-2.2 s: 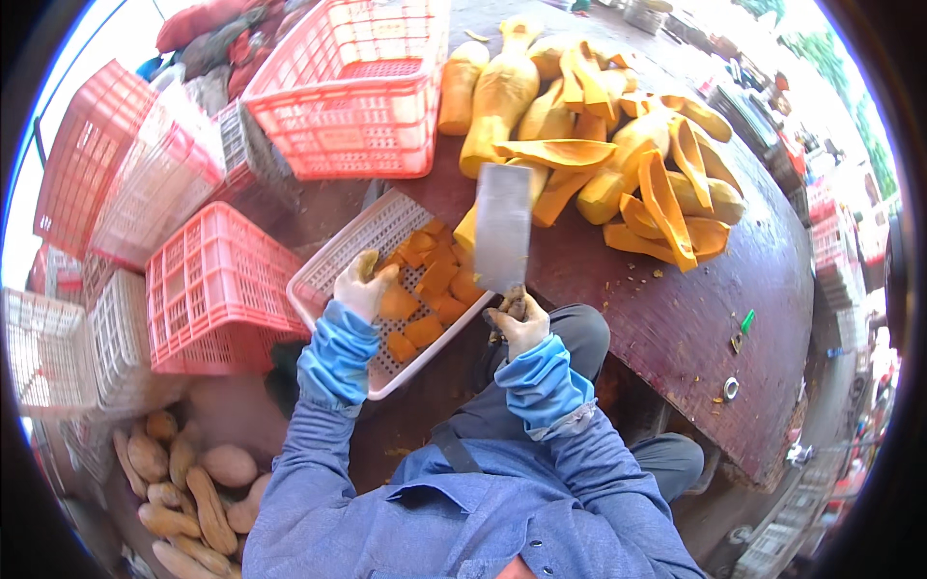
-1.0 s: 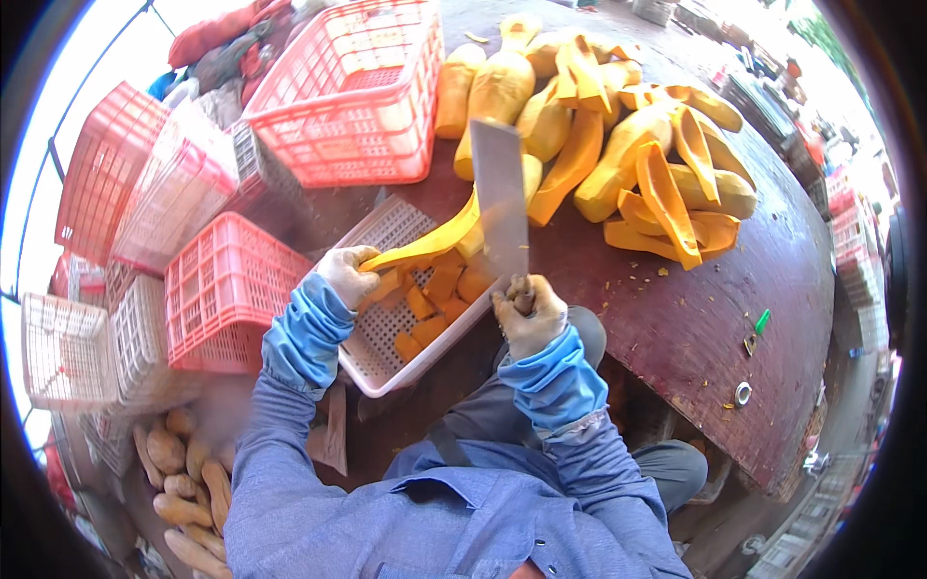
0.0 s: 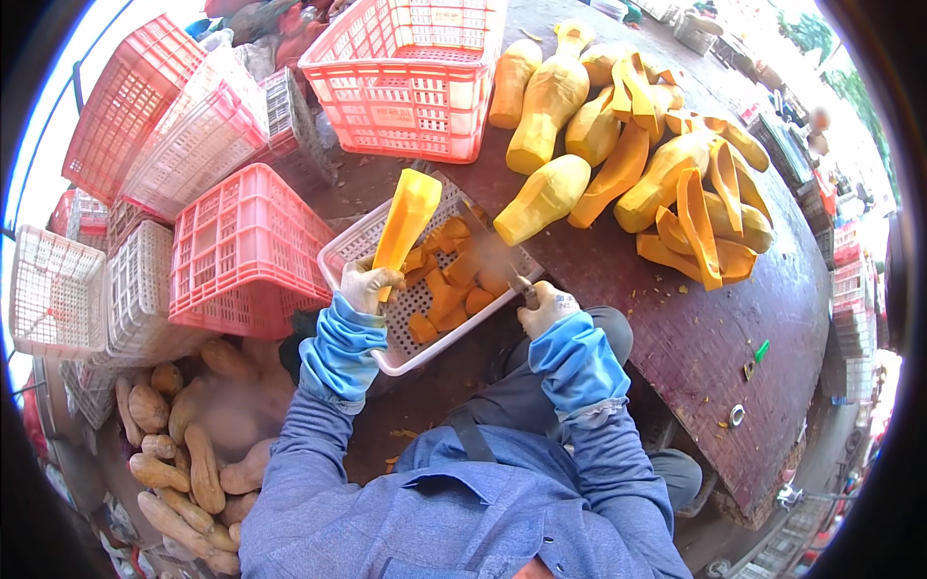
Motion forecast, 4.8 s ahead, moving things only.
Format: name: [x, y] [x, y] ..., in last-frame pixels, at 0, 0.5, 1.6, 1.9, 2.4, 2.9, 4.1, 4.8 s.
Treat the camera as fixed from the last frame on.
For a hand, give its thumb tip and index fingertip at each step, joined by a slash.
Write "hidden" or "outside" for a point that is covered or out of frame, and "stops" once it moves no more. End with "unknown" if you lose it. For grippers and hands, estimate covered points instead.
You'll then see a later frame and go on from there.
steel cleaver: [492, 249] [455, 261] [624, 249] [623, 247] [633, 250] [630, 248] [490, 278] [440, 243]
thin squash slice: [404, 226] [405, 261] hidden hidden hidden hidden hidden hidden
long orange squash slice: [613, 174] [613, 174] [639, 170] [622, 169] [614, 179] [593, 205] [411, 296] [397, 292]
left hand: [396, 277]/[401, 266] [397, 286]/[398, 277] [598, 208]/[593, 199] [592, 210]/[586, 195] [578, 222]/[568, 205] [552, 268]/[538, 227] [373, 365]/[380, 332] [390, 328]/[394, 310]
right hand: [521, 309]/[531, 299] [494, 323]/[499, 314] [573, 308]/[574, 303] [575, 307]/[577, 302] [579, 311]/[583, 306] [580, 309]/[582, 308] [506, 301]/[512, 291] [488, 313]/[495, 303]

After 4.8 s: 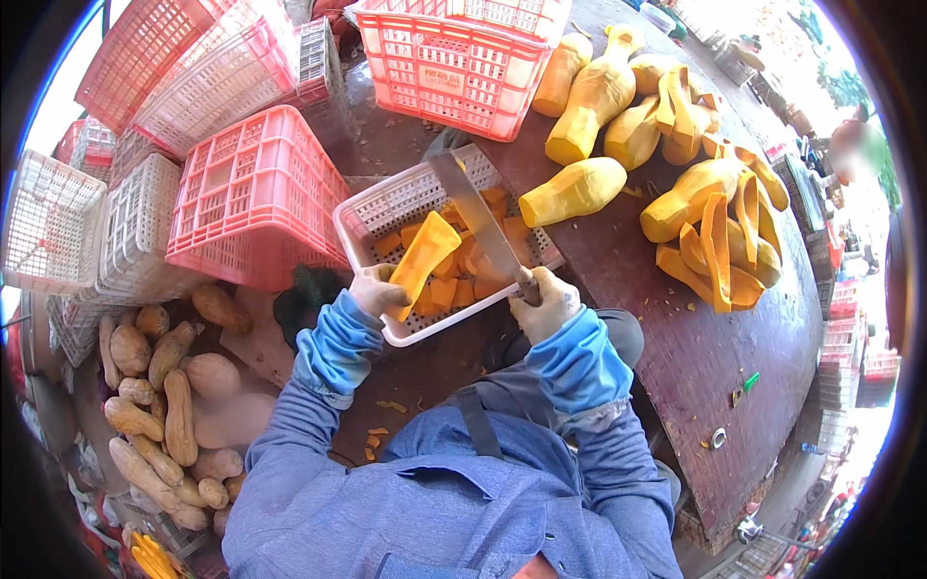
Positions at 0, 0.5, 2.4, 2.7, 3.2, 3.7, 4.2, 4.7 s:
steel cleaver: [475, 217] [516, 216] [653, 262] [626, 229] [490, 220] [461, 244] [457, 252] [613, 228]
long hollowed squash slice: [665, 101] [665, 101] [648, 114] [554, 165] [417, 249] [410, 271] [419, 271] hidden
left hand: [405, 296]/[410, 278] [424, 274]/[419, 249] [617, 137]/[610, 145] [476, 231]/[481, 203] [364, 328]/[369, 294] [386, 321]/[392, 299] [407, 299]/[412, 276] [474, 215]/[458, 186]
right hand: [512, 297]/[521, 287] [520, 302]/[528, 295] [594, 312]/[597, 307] [573, 302]/[583, 301] [521, 279]/[527, 268] [500, 298]/[508, 294] [494, 306]/[501, 298] [560, 296]/[568, 294]

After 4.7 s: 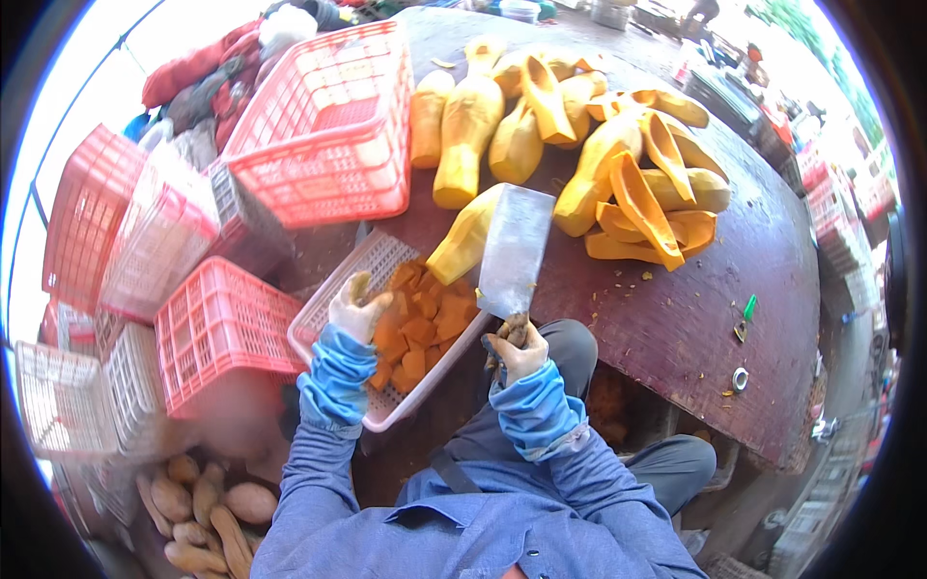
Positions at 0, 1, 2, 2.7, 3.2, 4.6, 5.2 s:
steel cleaver: [514, 252] [558, 269] [418, 266] [412, 247] [401, 290] [721, 305] [436, 261]
scoop-shaped squash slice: [546, 98] [550, 94] [371, 326] [354, 334] [359, 337] hidden hidden
wide hollowed squash half: [646, 210] [646, 210] [646, 210] [646, 210] [646, 210] [625, 203] [405, 289]
left hand: [391, 296]/[370, 275] [555, 110]/[548, 114] [335, 390]/[342, 362] [336, 385]/[344, 360] [354, 355]/[357, 335] [642, 245]/[641, 247] [393, 345]/[390, 323]
right hand: [489, 338]/[499, 332] [515, 338]/[516, 330] [464, 333]/[472, 323] [442, 340]/[451, 328] [448, 359]/[454, 347] [657, 349]/[666, 353] [496, 342]/[507, 330]

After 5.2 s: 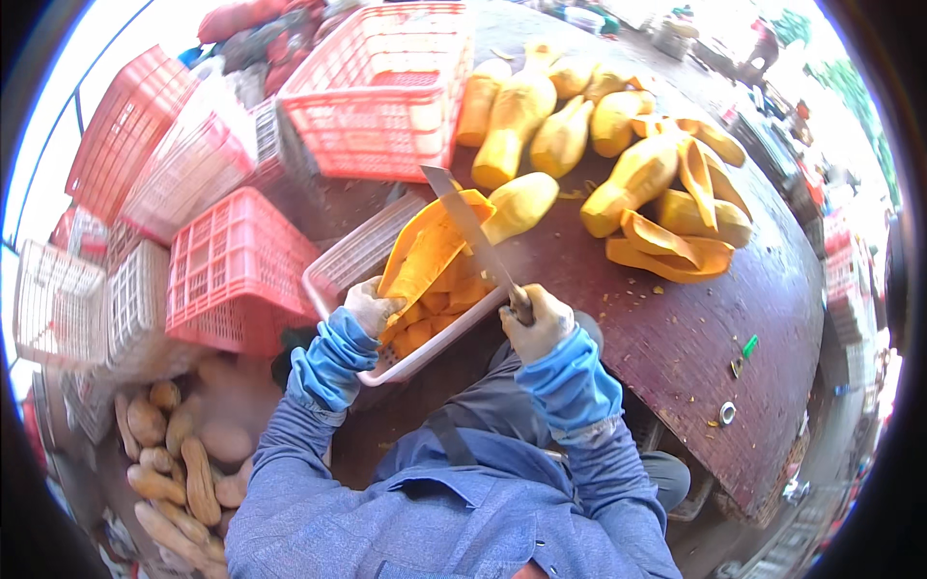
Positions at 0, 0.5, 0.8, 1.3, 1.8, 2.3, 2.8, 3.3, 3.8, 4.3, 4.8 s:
steel cleaver: [466, 224] [427, 261] [400, 297] [567, 238] [710, 337] [702, 325] [554, 211] [425, 260] [502, 196] [552, 227] [547, 235]
wide hollowed squash half: [429, 249] [352, 289] [364, 306] hidden hidden hidden hidden hidden hidden hidden hidden
narrow-necked squash slice: [659, 239] [659, 239] [659, 239] [659, 239] [637, 233] [650, 205] [419, 177] [353, 231] [396, 243] [425, 251] [424, 256]
left hand: [406, 301]/[407, 281] [355, 329]/[358, 316] [369, 321]/[372, 308] [433, 260]/[425, 239] [676, 265]/[683, 249] [687, 200]/[693, 186] [410, 143]/[391, 129] [321, 215]/[309, 211] [347, 241]/[345, 234] [422, 264]/[412, 246] [421, 272]/[414, 261]
right hand: [508, 311]/[520, 301] [462, 319]/[467, 307] [444, 332]/[450, 322] [521, 319]/[533, 315] [654, 361]/[657, 365] [648, 356]/[651, 360] [529, 298]/[540, 294] [443, 329]/[453, 322] [470, 292]/[484, 282] [512, 301]/[523, 301] [504, 311]/[514, 308]

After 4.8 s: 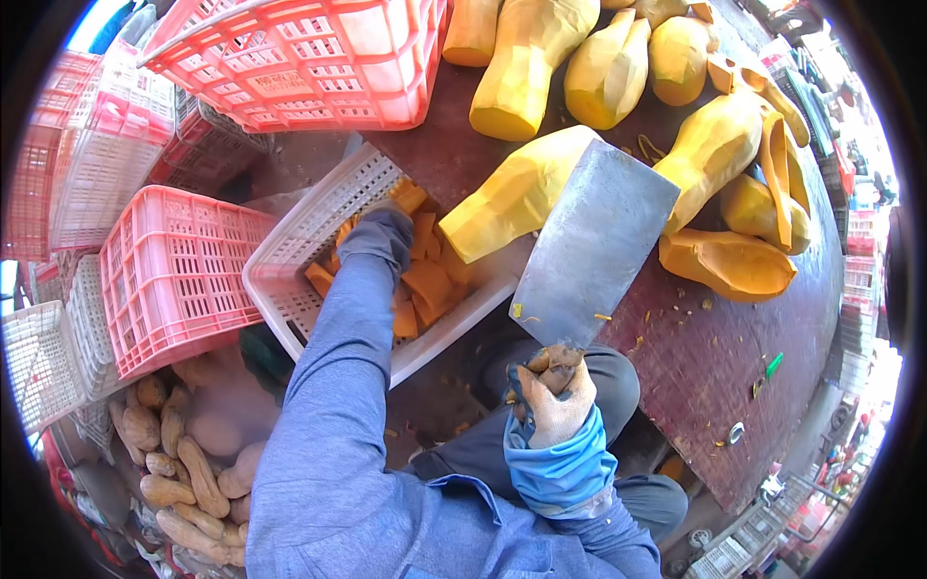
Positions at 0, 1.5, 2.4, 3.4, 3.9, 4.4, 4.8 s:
steel cleaver: [594, 246] [747, 333] [747, 390] [740, 374] [652, 280] [413, 337] [366, 325]
broad orange squash slice: [727, 265] [727, 265] [709, 291] [663, 286] [457, 391] [295, 409] [310, 380]
left hand: [400, 227]/[390, 210] [566, 275]/[564, 225] [624, 280]/[648, 242] [566, 329]/[595, 279] [358, 472]/[377, 384] [287, 479]/[292, 414] [314, 434]/[321, 388]
right hand: [518, 371]/[532, 363] [640, 411]/[652, 406] [682, 422]/[684, 425] [672, 419]/[677, 421] [612, 413]/[636, 408] [458, 360]/[459, 345] [435, 386]/[443, 369]

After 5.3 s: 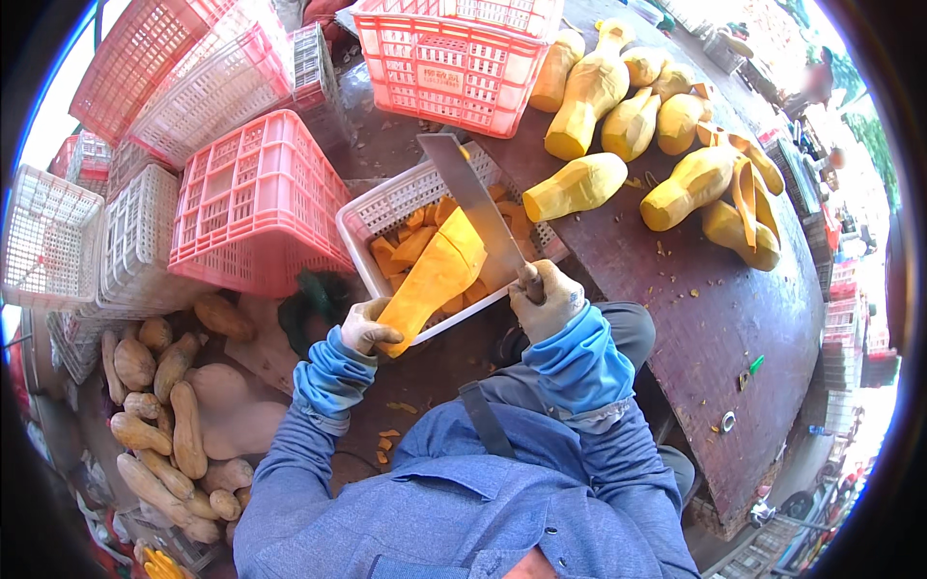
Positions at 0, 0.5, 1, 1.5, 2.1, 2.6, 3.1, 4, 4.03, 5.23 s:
steel cleaver: [471, 203] [456, 242] [480, 207] [442, 258] [685, 243] [730, 352] [728, 345] [490, 261] [486, 230] [699, 318]
broad orange squash slice: [432, 279] [416, 282] [412, 260] [443, 277] hidden hidden hidden hidden hidden hidden
pale scoop-shaped squash slice: [744, 198] [744, 198] [744, 198] [744, 198] [744, 198] [744, 198] [741, 203] [428, 246] [422, 248] hidden
left hand: [397, 337]/[409, 307] [387, 341]/[398, 303] [395, 305]/[401, 280] [417, 314]/[426, 286] [498, 233]/[489, 206] [737, 232]/[714, 235] [730, 226]/[723, 228] [407, 305]/[405, 287] [404, 305]/[403, 289] [666, 173]/[676, 148]
right hand: [514, 287]/[524, 281] [509, 303]/[514, 291] [514, 283]/[524, 272] [494, 318]/[497, 303] [634, 309]/[639, 307] [688, 377]/[689, 381] [684, 376]/[689, 380] [515, 291]/[521, 284] [516, 291]/[523, 284] [688, 363]/[685, 371]

